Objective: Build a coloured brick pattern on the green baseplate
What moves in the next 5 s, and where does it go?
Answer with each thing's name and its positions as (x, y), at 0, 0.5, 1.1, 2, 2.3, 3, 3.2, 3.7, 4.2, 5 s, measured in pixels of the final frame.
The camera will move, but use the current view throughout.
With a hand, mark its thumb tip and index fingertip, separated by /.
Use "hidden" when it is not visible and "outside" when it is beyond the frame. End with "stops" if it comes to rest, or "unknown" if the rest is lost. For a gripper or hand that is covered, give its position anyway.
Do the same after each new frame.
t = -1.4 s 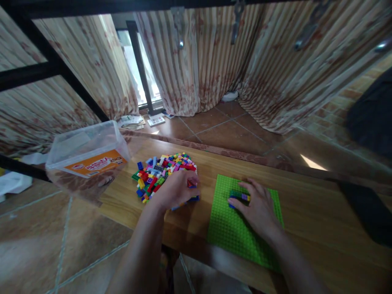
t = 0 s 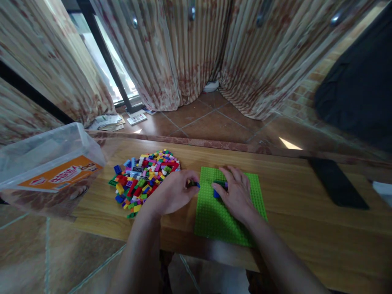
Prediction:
blue toy brick: (196, 185) (219, 182) (229, 183) (243, 171) (245, 174) (249, 181) (237, 190) (225, 202) (219, 203) (230, 200)
left hand: (196, 188)/(199, 188) (220, 177)/(216, 175) (227, 178)/(220, 176) (168, 176)/(172, 171) (170, 172)/(173, 171) (215, 196)/(220, 179) (214, 196)/(221, 182) (211, 199)/(222, 184) (211, 201)/(222, 185) (214, 197)/(222, 184)
right hand: (214, 183)/(219, 169) (223, 182)/(222, 166) (222, 188)/(223, 177) (245, 173)/(243, 167) (248, 172)/(244, 167) (244, 182)/(241, 177) (235, 193)/(230, 187) (224, 205)/(222, 200) (216, 211)/(219, 198) (230, 200)/(226, 194)

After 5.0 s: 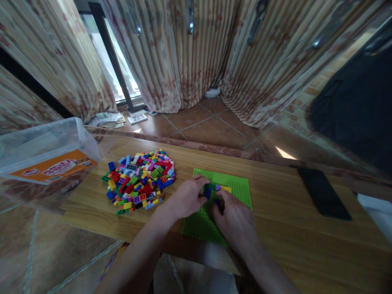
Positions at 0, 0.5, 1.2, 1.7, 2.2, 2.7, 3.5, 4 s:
blue toy brick: (217, 203) (234, 190) (233, 192) (232, 192) (233, 193) (233, 193) (235, 190) hidden
left hand: (203, 199)/(212, 187) (203, 198)/(211, 187) (204, 198)/(211, 187) (203, 198)/(212, 188) (203, 198)/(211, 188) (212, 196)/(215, 182) (231, 209)/(233, 195) (235, 211)/(235, 198)
right hand: (218, 203)/(216, 196) (233, 191)/(232, 190) (233, 197)/(232, 190) (232, 199)/(230, 192) (232, 198)/(229, 191) (234, 200)/(230, 188) (238, 189)/(233, 191) (237, 190)/(234, 194)

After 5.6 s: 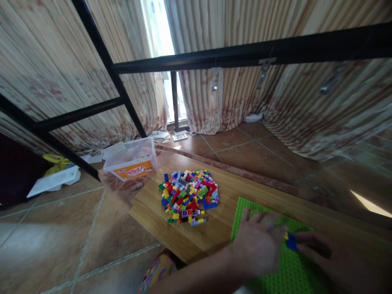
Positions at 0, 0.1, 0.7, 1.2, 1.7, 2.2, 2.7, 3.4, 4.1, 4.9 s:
grey toy brick: (180, 185) (180, 185) hidden hidden (279, 224) (299, 232) (318, 244) (298, 255) (298, 255) (302, 256)
left hand: (277, 239)/(283, 225) (241, 198)/(245, 187) (181, 182)/(181, 179) (206, 183)/(206, 181) (278, 224)/(275, 221) (286, 228)/(280, 224) (264, 214)/(260, 211) (261, 217)/(260, 214) (259, 220)/(260, 218) (255, 217)/(258, 217)
right hand: (296, 241)/(295, 242) (296, 240)/(295, 241) (297, 235)/(295, 240) (304, 228)/(301, 230) (299, 232)/(294, 224) (294, 236)/(288, 227) (314, 240)/(311, 232) (290, 251)/(294, 245) (288, 251)/(297, 251) (288, 250)/(298, 256)

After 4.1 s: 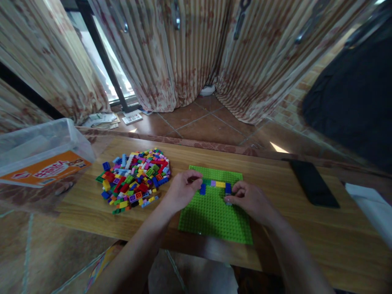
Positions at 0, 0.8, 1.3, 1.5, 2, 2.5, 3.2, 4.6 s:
left hand: (202, 182)/(204, 181) (200, 181)/(204, 180) (198, 182)/(202, 179) (206, 187)/(212, 180) (215, 195)/(223, 186) (214, 194)/(224, 187) (210, 197)/(222, 188) (217, 197)/(224, 193)
right hand: (225, 198)/(232, 196) (225, 197)/(232, 199) (230, 188)/(232, 186) (224, 189)/(228, 182) (226, 188)/(225, 185) (229, 191)/(227, 188) (224, 195)/(224, 182) (225, 195)/(225, 179)

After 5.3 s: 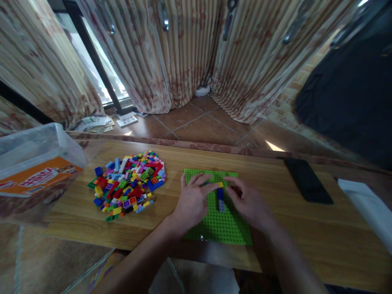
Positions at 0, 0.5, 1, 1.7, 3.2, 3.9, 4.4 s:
grey toy brick: (222, 206) (222, 206) (222, 206) (222, 206) (222, 206) (214, 206) (188, 180)
left hand: (202, 195)/(218, 187) (206, 188)/(211, 183) (208, 193)/(215, 186) (206, 196)/(214, 184) (202, 190)/(207, 178) (220, 205)/(220, 197) (191, 172)/(196, 174)
right hand: (226, 189)/(221, 181) (223, 186)/(219, 187) (222, 187)/(216, 187) (222, 186)/(216, 186) (224, 195)/(221, 197) (227, 197)/(228, 192) (217, 197)/(220, 189)

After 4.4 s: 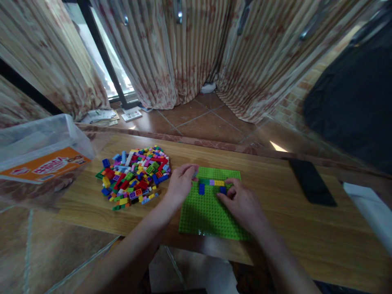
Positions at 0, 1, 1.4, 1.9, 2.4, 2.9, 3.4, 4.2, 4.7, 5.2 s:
left hand: (196, 167)/(200, 169) (217, 199)/(216, 197) (220, 197)/(217, 197) (221, 197)/(217, 197) (219, 196)/(220, 193) (219, 196)/(218, 195) (219, 196)/(218, 196) (219, 195)/(218, 196) (219, 195)/(219, 197) (219, 194)/(219, 193)
right hand: (220, 193)/(223, 185) (229, 189)/(227, 194) (226, 189)/(226, 195) (226, 188)/(225, 193) stops

